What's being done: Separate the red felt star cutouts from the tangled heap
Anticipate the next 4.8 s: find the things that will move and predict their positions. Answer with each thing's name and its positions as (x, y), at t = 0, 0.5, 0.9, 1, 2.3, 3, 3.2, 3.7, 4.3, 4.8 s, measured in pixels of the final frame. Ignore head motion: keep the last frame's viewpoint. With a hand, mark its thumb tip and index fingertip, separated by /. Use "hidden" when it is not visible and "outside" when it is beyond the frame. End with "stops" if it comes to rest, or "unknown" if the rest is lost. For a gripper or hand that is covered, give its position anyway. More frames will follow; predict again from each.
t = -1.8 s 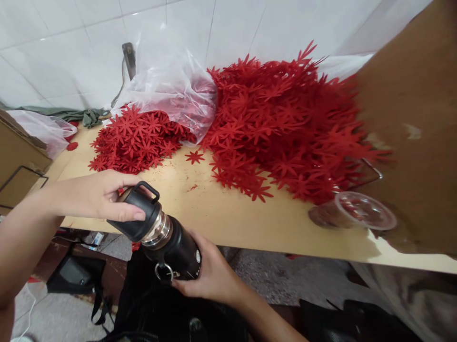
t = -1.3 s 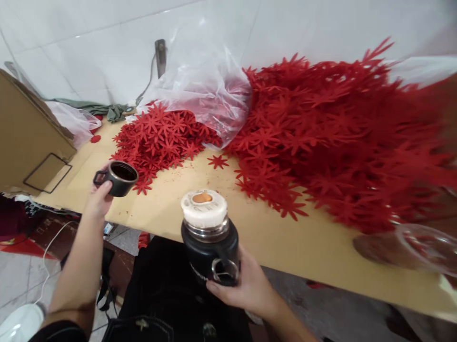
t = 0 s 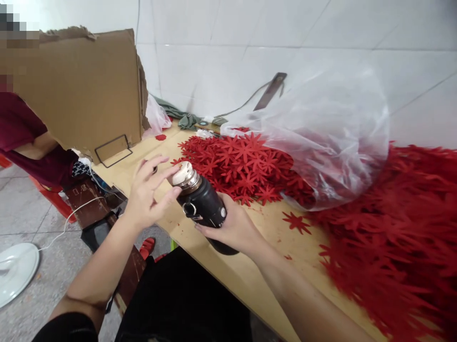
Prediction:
black thermos flask: (206, 206) (198, 203) (198, 197) (197, 193) (188, 169) (184, 161) (182, 160) (182, 160) (180, 157) (182, 155)
left hand: (177, 190)/(178, 170) (182, 178)/(174, 166) (140, 167)/(131, 143) (124, 168)/(115, 148) (138, 198)/(138, 189) (148, 183)/(148, 185) stops
right hand: (199, 225)/(206, 197) (191, 221)/(200, 194) (188, 210)/(196, 187) (187, 206)/(195, 184) (180, 180)/(186, 164) (178, 173)/(184, 157) (177, 172)/(182, 155) (178, 173)/(182, 155) (178, 170)/(180, 151) (179, 169)/(180, 150)

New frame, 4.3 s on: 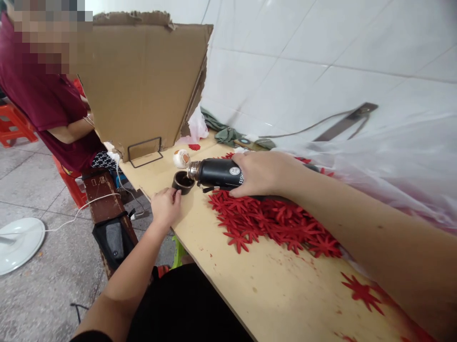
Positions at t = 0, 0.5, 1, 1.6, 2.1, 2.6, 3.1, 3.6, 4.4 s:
black thermos flask: (234, 176) (238, 173) (230, 185) (224, 186) (238, 180) (238, 186) (238, 191) (261, 196) (270, 203)
black thermos cup lid: (184, 181) (182, 182) (183, 181) (184, 180) (168, 170) (148, 163) (156, 162) (162, 160) (162, 160)
left hand: (180, 192)/(178, 197) (179, 192)/(178, 197) (179, 191)/(177, 197) (180, 190)/(178, 196) (160, 176)/(162, 181) (142, 169)/(143, 173) (155, 149)/(155, 153) (342, 78)/(315, 121) (342, 158)/(332, 163)
right hand: (230, 191)/(234, 168) (231, 190)/(234, 167) (224, 198)/(233, 180) (213, 197)/(223, 179) (218, 190)/(235, 175) (216, 200)/(230, 182) (214, 205)/(227, 184) (222, 212)/(232, 179) (223, 212)/(234, 181)

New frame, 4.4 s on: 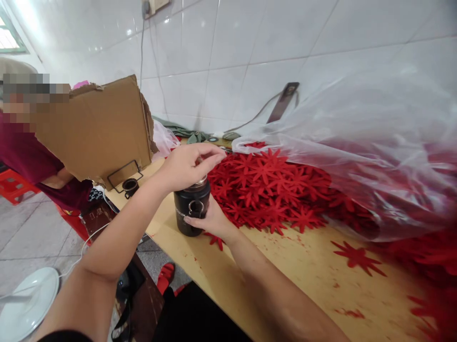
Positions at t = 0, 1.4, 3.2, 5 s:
black thermos flask: (192, 204) (148, 154) stops
left hand: (223, 158)/(228, 161) (152, 136)/(140, 131) unknown
right hand: (183, 218)/(189, 188) (193, 220)/(189, 215) (368, 309)/(340, 261) unknown

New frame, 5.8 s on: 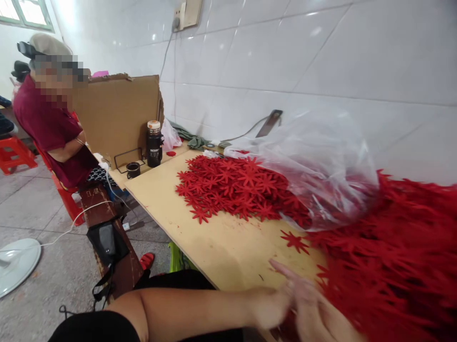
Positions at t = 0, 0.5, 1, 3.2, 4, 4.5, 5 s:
small bunch of red felt stars: hidden (277, 286) hidden (322, 300) (312, 268) hidden hidden
left hand: (290, 278)/(306, 334) (273, 245)/(328, 281) (321, 273)/(301, 251) (313, 255)/(320, 252) (311, 243)/(329, 243) (303, 238)/(300, 229) outside/(420, 260)
right hand: (293, 282)/(271, 266) (288, 293)/(285, 261) (314, 282)/(311, 263) (346, 290)/(325, 251) (322, 278)/(331, 249) (324, 264)/(315, 237) (440, 300)/(360, 237)

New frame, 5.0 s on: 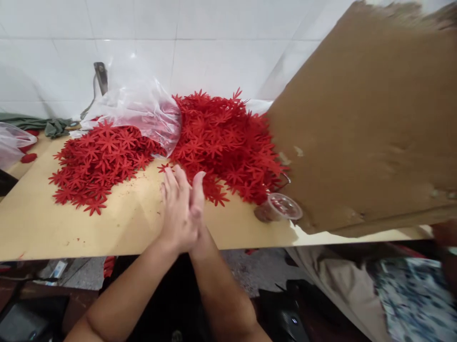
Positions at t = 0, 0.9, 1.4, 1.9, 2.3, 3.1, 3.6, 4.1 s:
small bunch of red felt stars: hidden hidden hidden hidden (199, 205) (168, 193) (168, 194) (165, 190)

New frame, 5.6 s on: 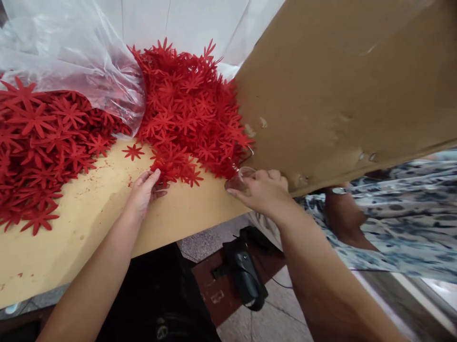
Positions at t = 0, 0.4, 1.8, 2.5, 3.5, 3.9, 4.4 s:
small bunch of red felt stars: (160, 178) (156, 176) (156, 177) (152, 180) (140, 176) (144, 178) (141, 175)
red felt star cutout: hidden hidden hidden hidden (167, 170) (157, 169) (154, 167)
left hand: (160, 171)/(159, 173) (154, 170)/(157, 172) (160, 175)/(158, 172) (151, 170)/(152, 170) (147, 177)/(143, 165) (158, 169)/(154, 169) (156, 169)/(148, 170)
right hand: (230, 189)/(241, 181) (248, 173)/(253, 168) (158, 171)/(161, 165) (154, 172)/(151, 172) (167, 168)/(173, 167) (161, 171)/(162, 169) (186, 161)/(189, 161)

